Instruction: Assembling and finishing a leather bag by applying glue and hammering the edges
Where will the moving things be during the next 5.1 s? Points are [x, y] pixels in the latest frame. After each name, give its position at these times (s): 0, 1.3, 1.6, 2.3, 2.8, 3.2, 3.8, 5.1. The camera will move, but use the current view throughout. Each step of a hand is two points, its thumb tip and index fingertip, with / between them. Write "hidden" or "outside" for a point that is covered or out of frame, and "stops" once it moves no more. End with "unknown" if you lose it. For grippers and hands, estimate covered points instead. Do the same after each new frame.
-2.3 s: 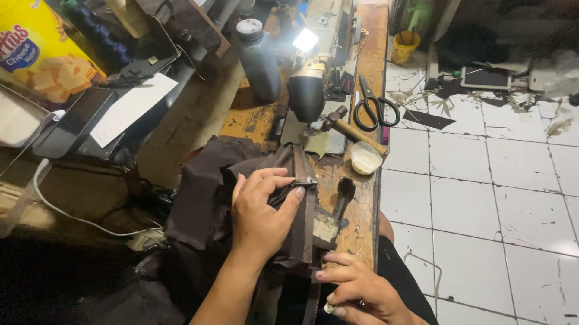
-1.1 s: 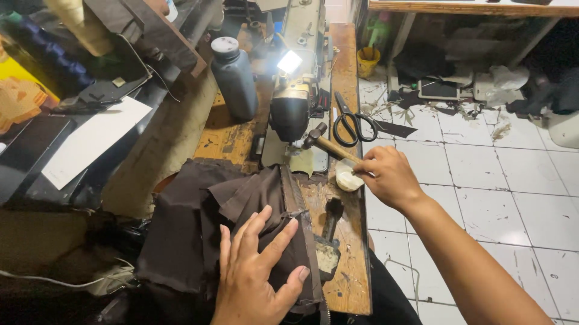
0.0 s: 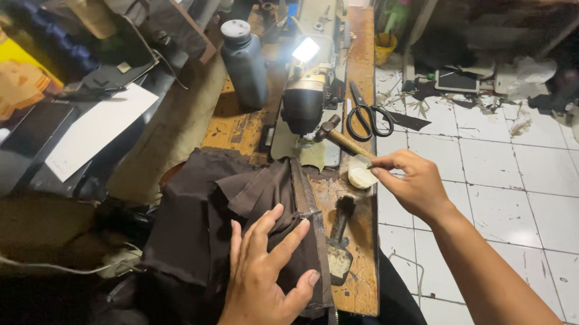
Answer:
dark brown bag panel with brass zipper: [271, 217] [263, 224] [263, 225] [266, 232] [268, 235] [272, 232] [276, 214] [271, 223]
small glue applicator: [369, 168] [315, 262] [315, 241] [321, 297] [323, 283] [372, 171] [361, 171] [319, 281]
left hand: [313, 276]/[307, 224] [310, 282]/[308, 227] [311, 282]/[308, 228] [310, 283]/[308, 226] [306, 259]/[309, 225] [305, 227]/[312, 221] [305, 220]/[309, 194] [302, 278]/[306, 255]
right hand: [375, 170]/[372, 165] [321, 258]/[322, 255] [318, 240]/[318, 239] [329, 290]/[328, 287] [332, 295]/[326, 286] [377, 173]/[373, 171] [365, 172]/[361, 169] [325, 278]/[324, 271]

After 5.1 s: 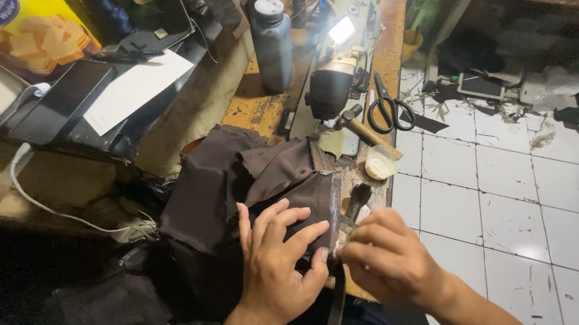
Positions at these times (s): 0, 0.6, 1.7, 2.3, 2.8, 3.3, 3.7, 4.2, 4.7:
small glue applicator: [338, 252] [333, 240] [356, 211] [342, 237] [333, 243] [334, 245] [337, 242] [332, 244] [357, 206]
right hand: [344, 249]/[344, 243] [340, 230]/[336, 232] [369, 216]/[361, 205] [348, 239]/[346, 234] [344, 254]/[338, 245] [353, 255]/[343, 244] [346, 248]/[341, 243] [345, 244]/[341, 238] [367, 212]/[363, 208]

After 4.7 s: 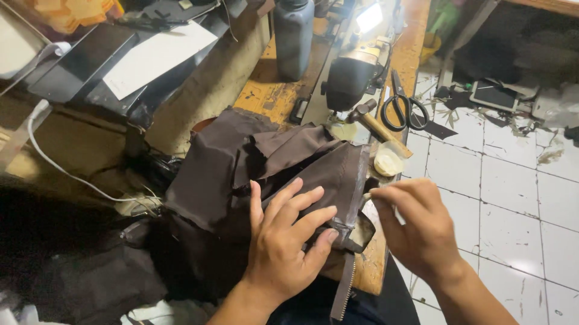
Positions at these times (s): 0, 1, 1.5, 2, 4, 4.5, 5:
dark brown bag panel with brass zipper: [309, 176] [231, 167] [74, 152] [35, 279] hidden [99, 282] [99, 282]
dark bag panel with tan leather trim: [208, 170] [208, 170] [208, 170] [208, 170] [208, 170] [208, 170] [224, 170]
small glue applicator: [367, 196] [400, 235] [392, 243] hidden [399, 261] [405, 263] [404, 260]
left hand: [333, 231]/[334, 214] [131, 154]/[129, 136] unknown
right hand: [377, 203]/[373, 198] [407, 242]/[404, 236] [397, 249]/[396, 242] outside [403, 267]/[401, 258] [411, 269]/[410, 259] [408, 270]/[407, 260]

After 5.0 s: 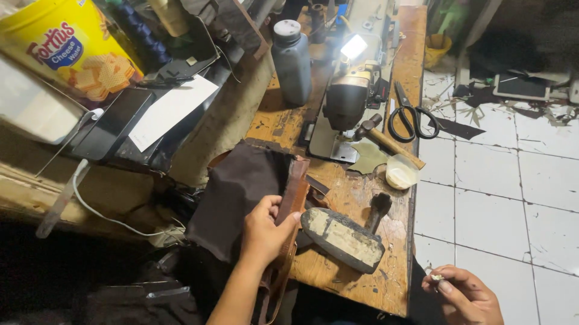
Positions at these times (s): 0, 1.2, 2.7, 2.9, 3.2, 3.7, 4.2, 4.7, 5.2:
dark bag panel with tan leather trim: [244, 199] [244, 282] outside [280, 273] [291, 239] [288, 216] [282, 212] [289, 210] [288, 201]
small glue applicator: [436, 277] [274, 272] hidden outside [388, 319] [387, 322] [405, 247] [420, 186] [403, 165]
left hand: [296, 215]/[286, 204] outside [264, 297]/[255, 288] [291, 217]/[279, 206] [331, 192]/[325, 184] [323, 246]/[311, 204] [326, 236]/[319, 196] [326, 235]/[328, 221] [337, 246]/[331, 222]
right hand: [442, 287]/[440, 277] [281, 275]/[280, 272] unknown

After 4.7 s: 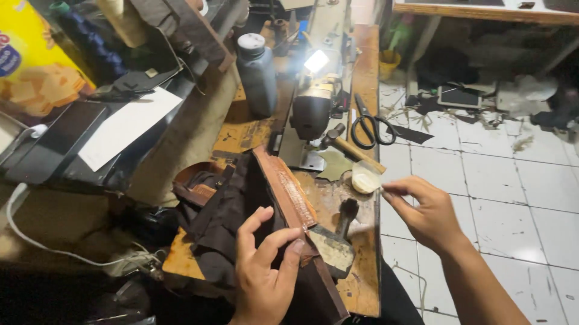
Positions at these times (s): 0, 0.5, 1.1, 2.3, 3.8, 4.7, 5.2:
dark bag panel with tan leather trim: [258, 221] [257, 212] [247, 215] [240, 223] [245, 225] [247, 227] [252, 222]
small glue applicator: [380, 190] [365, 171] [352, 193] [300, 243] [312, 255] [321, 233] [311, 231]
left hand: [296, 243]/[297, 228] [308, 253]/[300, 230] [305, 258]/[298, 233] [303, 258]/[301, 252] [308, 261]/[305, 246] [298, 234]/[298, 228] [308, 264]/[304, 231]
right hand: [387, 198]/[385, 189] [366, 176]/[361, 173] [361, 202]/[357, 188] [304, 242]/[303, 240] [323, 251]/[323, 248] [331, 236]/[328, 229] [321, 244]/[317, 235]

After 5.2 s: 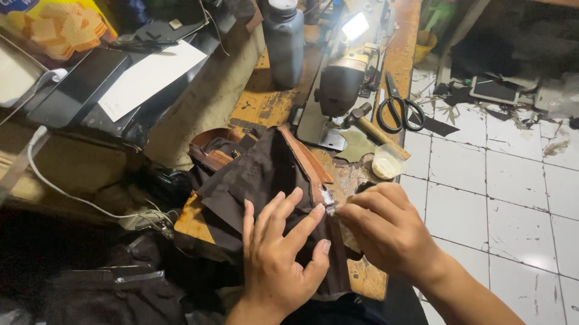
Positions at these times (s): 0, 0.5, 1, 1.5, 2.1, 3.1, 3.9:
small glue applicator: [332, 210] [336, 225] [330, 200] [328, 195] [402, 157] [396, 158] [337, 250]
left hand: [323, 243]/[323, 210] [324, 242]/[324, 209] [325, 244]/[324, 209] [327, 244]/[326, 212] [321, 213]/[325, 185] [319, 238]/[305, 225] [323, 251]/[326, 203]
right hand: [341, 225]/[338, 215] [350, 236]/[340, 228] [341, 197]/[339, 196] [329, 185]/[333, 190] [408, 160]/[402, 156] [405, 161]/[401, 156] [345, 252]/[339, 246]

